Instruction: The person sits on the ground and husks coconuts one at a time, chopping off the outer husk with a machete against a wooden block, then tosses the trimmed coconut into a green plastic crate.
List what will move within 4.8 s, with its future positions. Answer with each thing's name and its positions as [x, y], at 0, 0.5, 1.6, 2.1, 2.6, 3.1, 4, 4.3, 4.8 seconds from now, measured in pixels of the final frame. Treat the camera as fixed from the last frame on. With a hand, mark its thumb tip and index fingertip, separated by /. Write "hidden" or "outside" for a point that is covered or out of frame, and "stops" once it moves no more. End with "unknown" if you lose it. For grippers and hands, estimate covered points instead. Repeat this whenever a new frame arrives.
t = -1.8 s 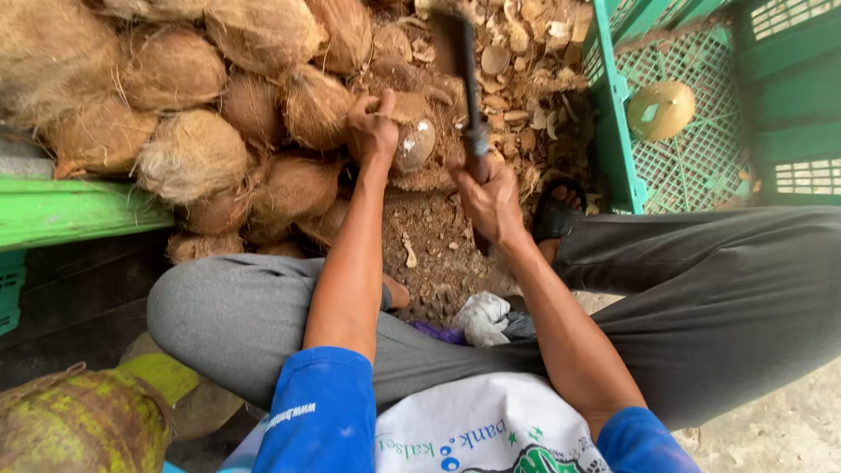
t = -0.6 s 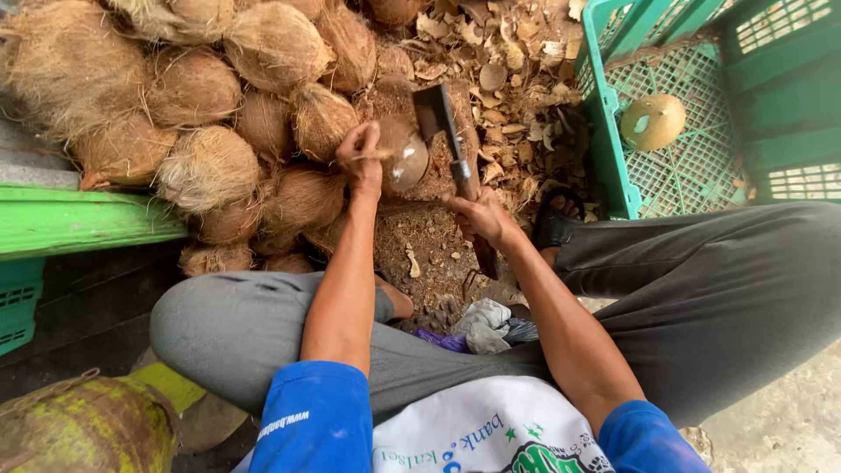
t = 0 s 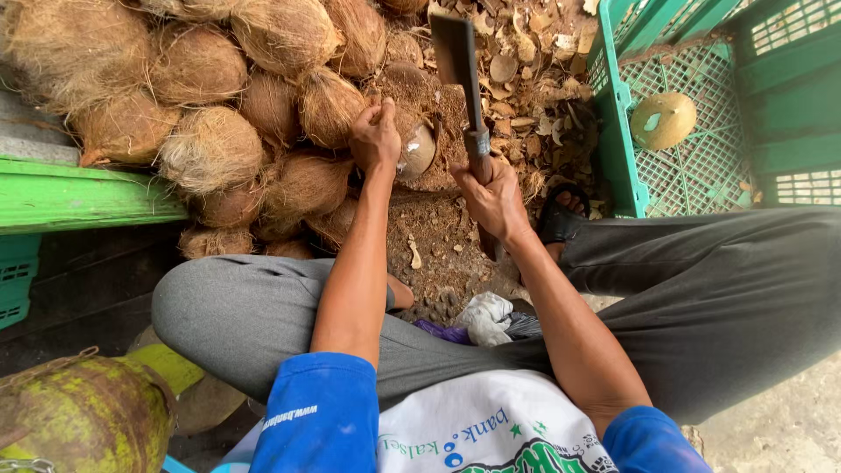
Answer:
machete with wooden handle: [474, 121] [456, 144] [466, 147] [477, 122] [459, 151] [463, 144] [449, 165] [511, 125] [473, 120]
left hand: [385, 97]/[388, 122] [387, 103]/[395, 123] [389, 98]/[393, 114] [386, 96]/[392, 117] [385, 97]/[390, 118] [396, 97]/[397, 116] [403, 115]/[357, 122] [416, 124]/[376, 108] [384, 92]/[385, 121]
right hand: [457, 174]/[472, 196] [452, 178]/[461, 197] [456, 183]/[471, 203] [457, 172]/[473, 194] [456, 175]/[458, 192] [456, 180]/[459, 195] [458, 202]/[463, 210] [498, 156]/[503, 176] [454, 174]/[469, 193]

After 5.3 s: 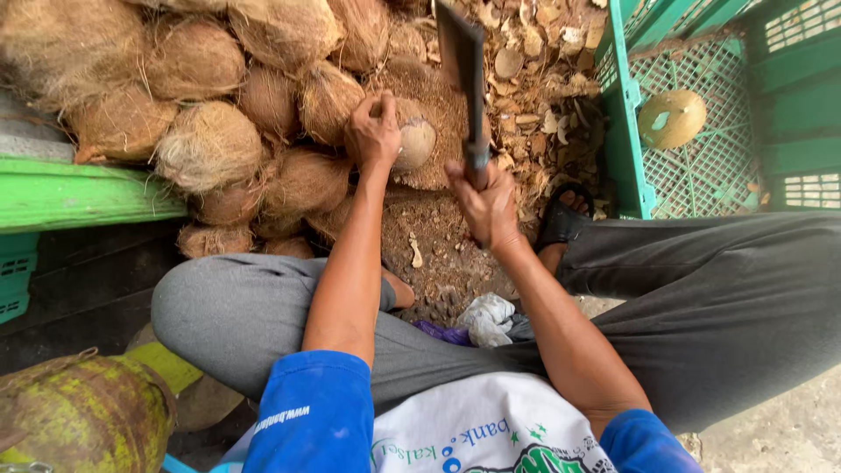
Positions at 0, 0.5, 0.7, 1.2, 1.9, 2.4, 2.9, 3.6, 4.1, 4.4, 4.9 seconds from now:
machete with wooden handle: [474, 129] [447, 153] [441, 146] [459, 134] [475, 131] [488, 127] [448, 157] [466, 137] [453, 161] [456, 155] [447, 155]
left hand: [384, 93]/[388, 118] [392, 94]/[391, 115] [390, 91]/[388, 119] [403, 97]/[401, 119] [403, 92]/[395, 100] [387, 91]/[391, 109] [384, 89]/[388, 100] [387, 93]/[391, 107] [404, 118]/[378, 98] [391, 112]/[380, 111] [386, 116]/[371, 112]
right hand: [450, 171]/[463, 191] [446, 189]/[454, 206] [445, 186]/[454, 203] [456, 180]/[460, 187] [461, 175]/[478, 197] [458, 169]/[468, 193] [446, 182]/[455, 202] [450, 175]/[461, 194] [444, 199]/[452, 208] [451, 190]/[458, 199] [445, 194]/[452, 208]

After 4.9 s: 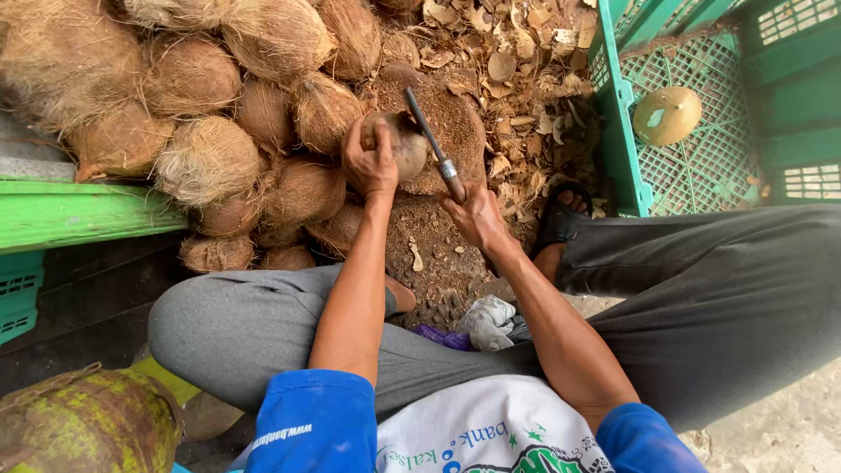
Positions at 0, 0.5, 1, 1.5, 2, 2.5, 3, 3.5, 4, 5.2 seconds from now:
machete with wooden handle: [443, 158] [450, 163] [447, 166] [456, 163] [458, 146] [453, 163] [459, 153] [442, 161] [460, 164] [481, 129]
partly shelled coconut: [393, 147] [393, 149] [393, 150] [394, 151] [398, 151] [395, 150] [401, 147] [395, 150] [394, 148] [407, 135]
left hand: [381, 121]/[366, 117] [382, 126]/[366, 115] [378, 128]/[363, 116] [383, 127]/[363, 119] [391, 129]/[365, 122] [386, 122]/[362, 121] [397, 121]/[364, 121] [383, 122]/[361, 136] [388, 117]/[366, 120] [380, 90]/[388, 117]
right hand: [442, 196]/[450, 210] [453, 198]/[456, 208] [447, 195]/[451, 198] [451, 196]/[457, 206] [454, 187]/[458, 199] [459, 195]/[457, 203] [462, 196]/[461, 205] [447, 187]/[452, 203] [468, 196]/[485, 209] [464, 175]/[475, 190]

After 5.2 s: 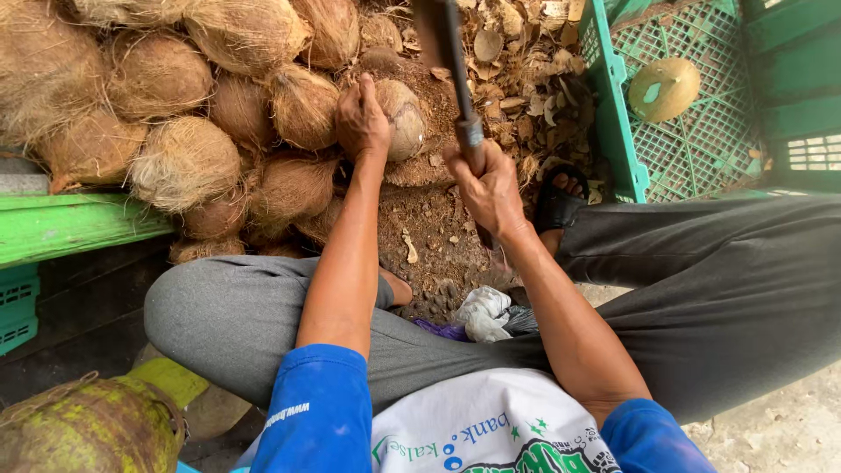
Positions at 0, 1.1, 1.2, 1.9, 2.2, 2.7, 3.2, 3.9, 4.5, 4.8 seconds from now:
machete with wooden handle: [467, 112] [440, 137] [438, 138] [456, 139] [454, 134] [446, 138] [450, 126] [458, 139] [458, 130] [462, 139]
partly shelled coconut: [393, 121] [396, 123] [394, 124] [397, 124] [395, 136] [382, 135] [392, 136] stops
left hand: [360, 75]/[372, 103] [369, 94]/[377, 94] [366, 96]/[374, 92] [404, 98]/[377, 98] [399, 113]/[373, 86] [382, 111]/[346, 94] [365, 96]/[373, 109] [366, 100]/[374, 102] stops
right hand: [451, 161]/[463, 176] [446, 170]/[452, 182] [447, 173]/[452, 183] [449, 177]/[463, 195] [445, 177]/[456, 192] [442, 182]/[454, 197] [440, 169]/[459, 189] [449, 167]/[457, 186] stops

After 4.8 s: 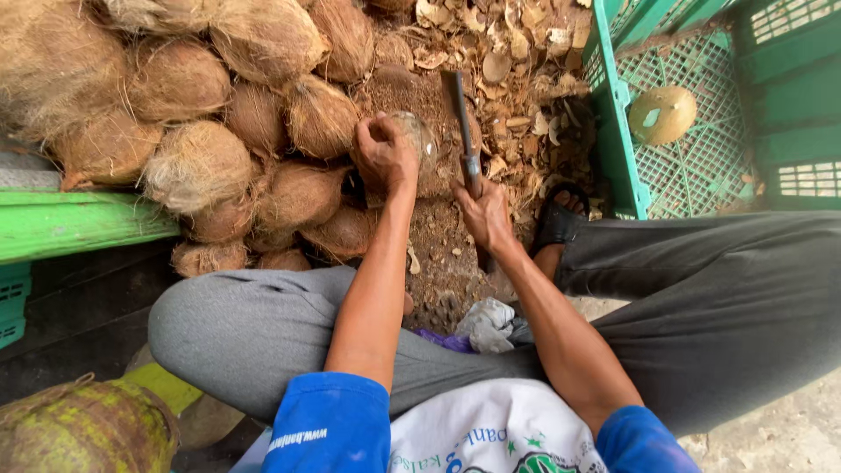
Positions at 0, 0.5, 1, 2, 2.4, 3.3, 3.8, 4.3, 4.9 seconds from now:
machete with wooden handle: [469, 154] [448, 163] [456, 154] [444, 149] [445, 154] [437, 167] [436, 174] [449, 162] [456, 149]
partly shelled coconut: [402, 147] [403, 147] [402, 148] [381, 159] [384, 157] [380, 156] [378, 157] [381, 157] [389, 151]
left hand: [384, 111]/[383, 117] [383, 117]/[377, 126] [378, 117]/[378, 117] [359, 129]/[354, 142] [361, 131]/[360, 141] [356, 131]/[335, 150] [348, 130]/[346, 156] [351, 133]/[349, 156] [356, 124]/[361, 137]
right hand: [458, 183]/[461, 198] [444, 189]/[455, 203] [451, 190]/[451, 197] [437, 190]/[446, 204] [436, 190]/[446, 205] [444, 203]/[445, 212] [440, 211]/[441, 216] [453, 198]/[453, 207] [445, 186]/[460, 206]

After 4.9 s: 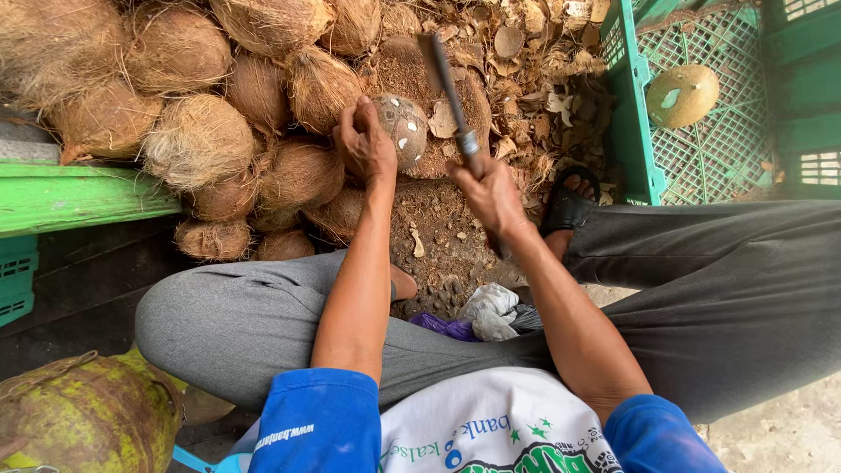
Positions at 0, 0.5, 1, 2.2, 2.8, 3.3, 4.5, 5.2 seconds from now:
machete with wooden handle: [464, 129] [459, 137] [466, 131] [463, 138] [464, 130] [465, 145] [462, 127] [452, 150]
partly shelled coconut: [394, 131] [403, 119] [404, 116] [402, 120] [400, 129] stops
left hand: [361, 102]/[366, 116] [389, 67]/[386, 92] [390, 73]/[387, 98] [383, 79]/[382, 94] [397, 87]/[376, 97] [398, 99]/[371, 96] [400, 90]/[387, 102] [395, 92]/[383, 111]
right hand: [452, 167]/[467, 188] [454, 169]/[464, 188] [451, 167]/[458, 184] [452, 168]/[458, 185] [454, 165]/[462, 180] [463, 187]/[480, 204] [457, 176]/[458, 185] [455, 183]/[452, 197]

